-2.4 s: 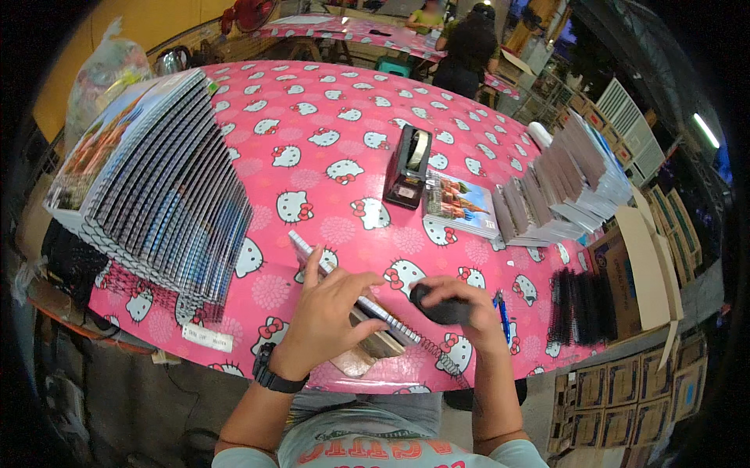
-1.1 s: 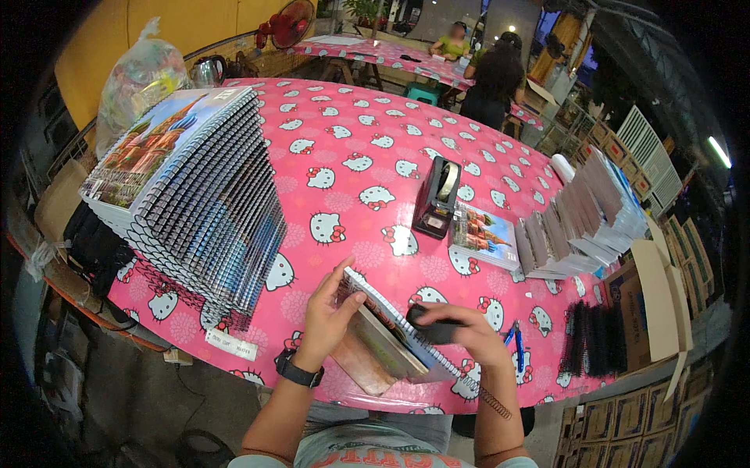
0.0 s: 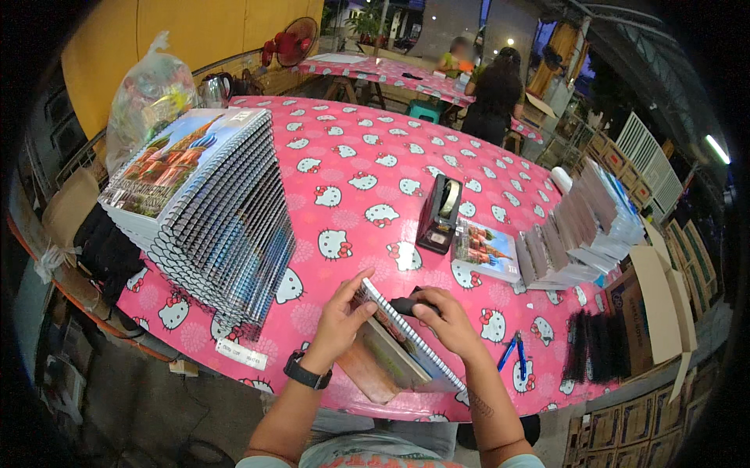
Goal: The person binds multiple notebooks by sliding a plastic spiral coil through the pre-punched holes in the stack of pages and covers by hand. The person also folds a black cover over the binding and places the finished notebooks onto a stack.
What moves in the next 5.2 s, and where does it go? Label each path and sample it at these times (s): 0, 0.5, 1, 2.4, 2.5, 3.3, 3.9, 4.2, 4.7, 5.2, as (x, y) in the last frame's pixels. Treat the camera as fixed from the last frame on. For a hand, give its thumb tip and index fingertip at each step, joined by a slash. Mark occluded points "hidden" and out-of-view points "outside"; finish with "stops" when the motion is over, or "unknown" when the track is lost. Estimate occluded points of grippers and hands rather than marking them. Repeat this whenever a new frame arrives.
notebook with cathedral cover: (407, 342) (411, 347) (437, 357) (468, 307) (465, 300) (195, 146) (184, 153) (188, 142) stops
black curved pad: (415, 307) (413, 303) (440, 319) stops
slotted wooden stand: (381, 365) (381, 365) (381, 365) (381, 365) (381, 365) (381, 365) (381, 365) (381, 365) (381, 365) (393, 352)
black spiral coil: (422, 340) (422, 345) (435, 322) (519, 340) (510, 337) (214, 157) (207, 164) (211, 152) stops
left hand: (377, 306)/(370, 272) (387, 315)/(386, 275) (438, 333)/(441, 308) (390, 334)/(381, 293) (341, 309)/(331, 266) (168, 142)/(158, 134) (158, 141)/(155, 131) (130, 148)/(143, 149) (81, 277)/(79, 248) (381, 360)/(367, 303)
right hand: (429, 306)/(413, 297) (413, 314)/(415, 296) (452, 343)/(463, 319) (583, 317)/(581, 285) (575, 313)/(575, 279) (458, 335)/(457, 328) (459, 336)/(457, 332) (464, 335)/(461, 332) (467, 334)/(465, 334) (483, 297)/(484, 298)

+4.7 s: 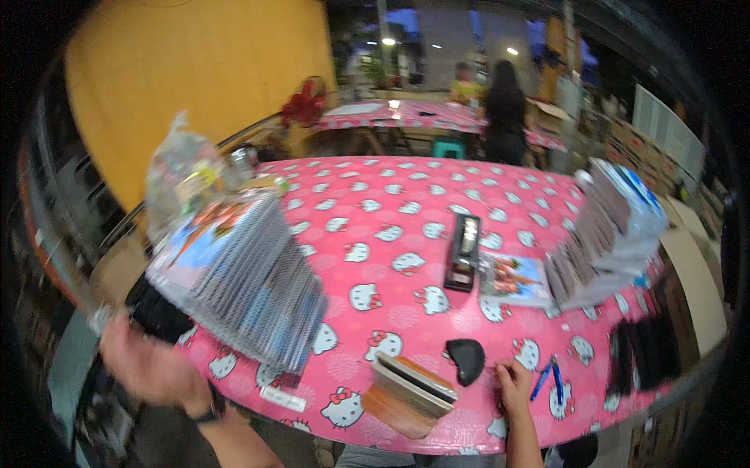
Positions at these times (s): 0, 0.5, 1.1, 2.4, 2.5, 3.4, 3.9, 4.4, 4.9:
notebook with cathedral cover: (514, 278) (514, 278) (514, 277) (436, 358) (440, 371) (452, 384) (414, 369) (433, 371) (439, 368)
slotted wooden stand: (408, 395) (411, 393) (428, 390) (454, 396) stops
black spiral coil: hidden hidden hidden hidden hidden hidden hidden (598, 364) (522, 384)
left hand: (142, 332)/(139, 311) (406, 398)/(391, 349) (423, 397)/(405, 368) (383, 355)/(384, 363) (384, 374)/(385, 376) (380, 362)/(378, 350) (353, 363)/(355, 349) (374, 339)/(381, 330) (492, 389)/(489, 361)
right hand: (499, 367)/(497, 367) (511, 329)/(512, 329) (488, 303)/(486, 296) (471, 387)/(462, 374) (430, 433)/(416, 423) (489, 396)/(488, 385) (496, 394)/(497, 380) (608, 356)/(612, 353) (530, 395)/(525, 378)

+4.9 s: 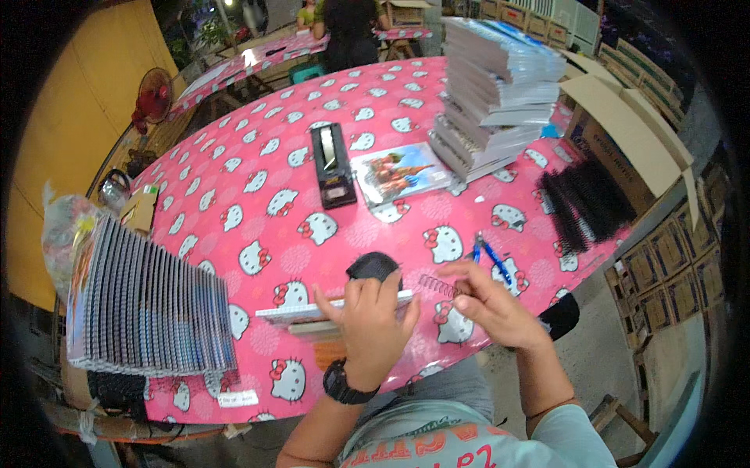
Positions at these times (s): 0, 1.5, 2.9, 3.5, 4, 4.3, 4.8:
black curved pad: (375, 268) (378, 274) (435, 289) (418, 316) (427, 283) (416, 312) (398, 290)
black spiral coil: (443, 287) (444, 325) (458, 308) (467, 319) (469, 318) (447, 332) (432, 326)
left hand: (415, 302)/(393, 273) (407, 339)/(406, 321) (406, 328)/(405, 314) (399, 335)/(396, 319) (393, 332)/(386, 311) (378, 336)/(360, 307) (375, 334)/(350, 301)
right hand: (458, 298)/(444, 278) (408, 293)/(393, 276) (472, 273)/(425, 275) (439, 323)/(398, 305) (461, 283)/(416, 282) (433, 330)/(403, 307) (411, 329)/(391, 303)

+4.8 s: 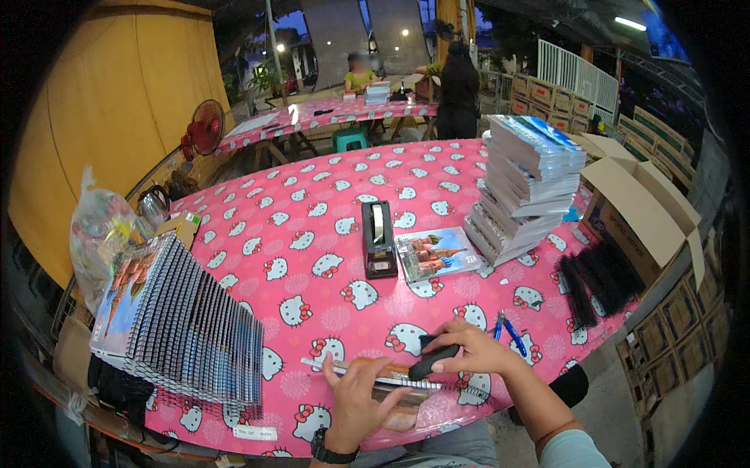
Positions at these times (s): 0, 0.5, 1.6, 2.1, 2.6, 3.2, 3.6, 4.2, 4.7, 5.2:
notebook with cathedral cover: (375, 377) (373, 375) (393, 378) (380, 364) (380, 367) (387, 384) (384, 383) (393, 380) (397, 380) (416, 380)
black curved pad: (431, 357) (419, 350) (396, 342) (388, 368) (397, 370) (413, 366) (388, 373) (380, 346) (374, 345) (405, 343)
black spiral coil: (459, 387) (447, 383) (418, 379) (378, 359) (377, 358) (422, 390) (426, 389) (406, 380) (405, 375) (426, 373)
left hand: (407, 392)/(391, 362) (389, 389)/(371, 360) (336, 367)/(314, 343) (346, 348)/(332, 333) (347, 350)/(332, 333) (372, 386)/(360, 373) (368, 386)/(351, 362) (346, 372)/(318, 346) (341, 369)/(326, 348) (370, 371)/(358, 350)
right hand: (442, 388)/(425, 367) (427, 377)/(410, 355) (402, 365)/(394, 331) (410, 398)/(390, 358) (417, 409)/(400, 363) (439, 391)/(410, 357) (411, 375)/(396, 359) (388, 354)/(379, 343) (381, 347)/(373, 344) (427, 351)/(423, 322)

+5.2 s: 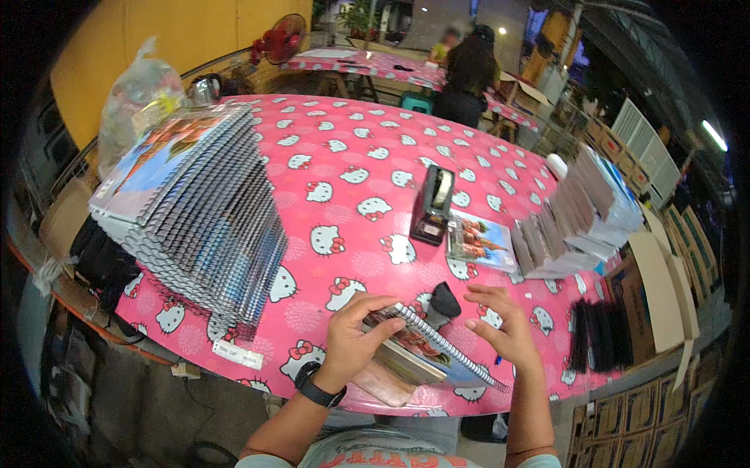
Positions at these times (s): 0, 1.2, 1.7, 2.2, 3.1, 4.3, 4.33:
notebook with cathedral cover: (431, 351) (395, 299) (150, 160) (164, 151) stops
notebook with cathedral cover: (480, 241) (480, 241) (480, 241) (480, 241) (480, 238) (433, 296) (403, 322)
black spiral coil: (451, 346) (390, 255) (112, 156) (135, 143) stops
left hand: (399, 326)/(396, 300) (329, 289)/(311, 259) (98, 190)/(96, 175) (88, 189)/(87, 179) (305, 353)/(305, 354) (323, 347)/(334, 334) (318, 340)/(331, 329)
right hand: (457, 325)/(464, 295) (479, 332)/(520, 273) (498, 306)/(501, 288) (469, 282)/(470, 271) (452, 257)/(454, 254) (464, 331)/(461, 325) (437, 367)/(434, 358)

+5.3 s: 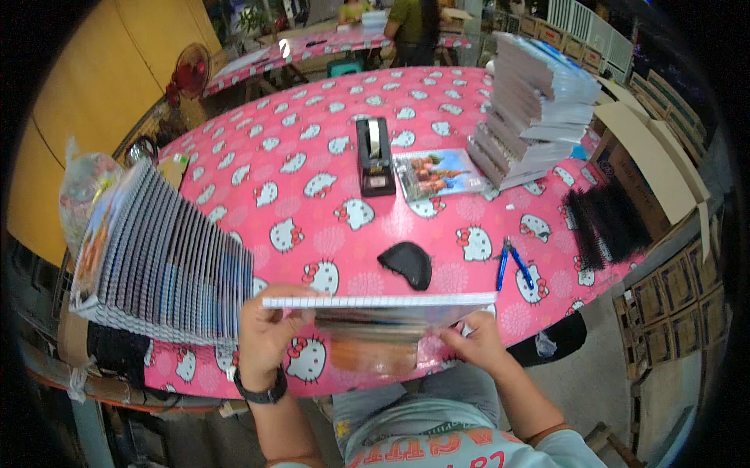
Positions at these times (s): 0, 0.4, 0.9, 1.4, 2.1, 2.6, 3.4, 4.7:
notebook with cathedral cover: (381, 309) (362, 318) (354, 318) (360, 318) (353, 306) (363, 307) (350, 310) (345, 313)
black curved pad: (408, 263) (408, 263) (408, 263) (408, 263) (408, 263) (408, 263) (408, 263) (422, 279)
black spiral coil: hidden hidden hidden (584, 222) (465, 299) (458, 307) (446, 316) (467, 318)
left hand: (307, 316)/(307, 296) (277, 307)/(283, 298) (275, 308)/(288, 309) (283, 304)/(297, 296) (417, 326)/(424, 307) (421, 326)/(422, 310) stops
right hand: (436, 336)/(437, 320) (399, 326)/(392, 299) (580, 232)/(585, 223) (587, 227)/(590, 218) (471, 304)/(455, 283) (453, 320)/(443, 303) (452, 329)/(440, 307) (421, 272)/(417, 250)

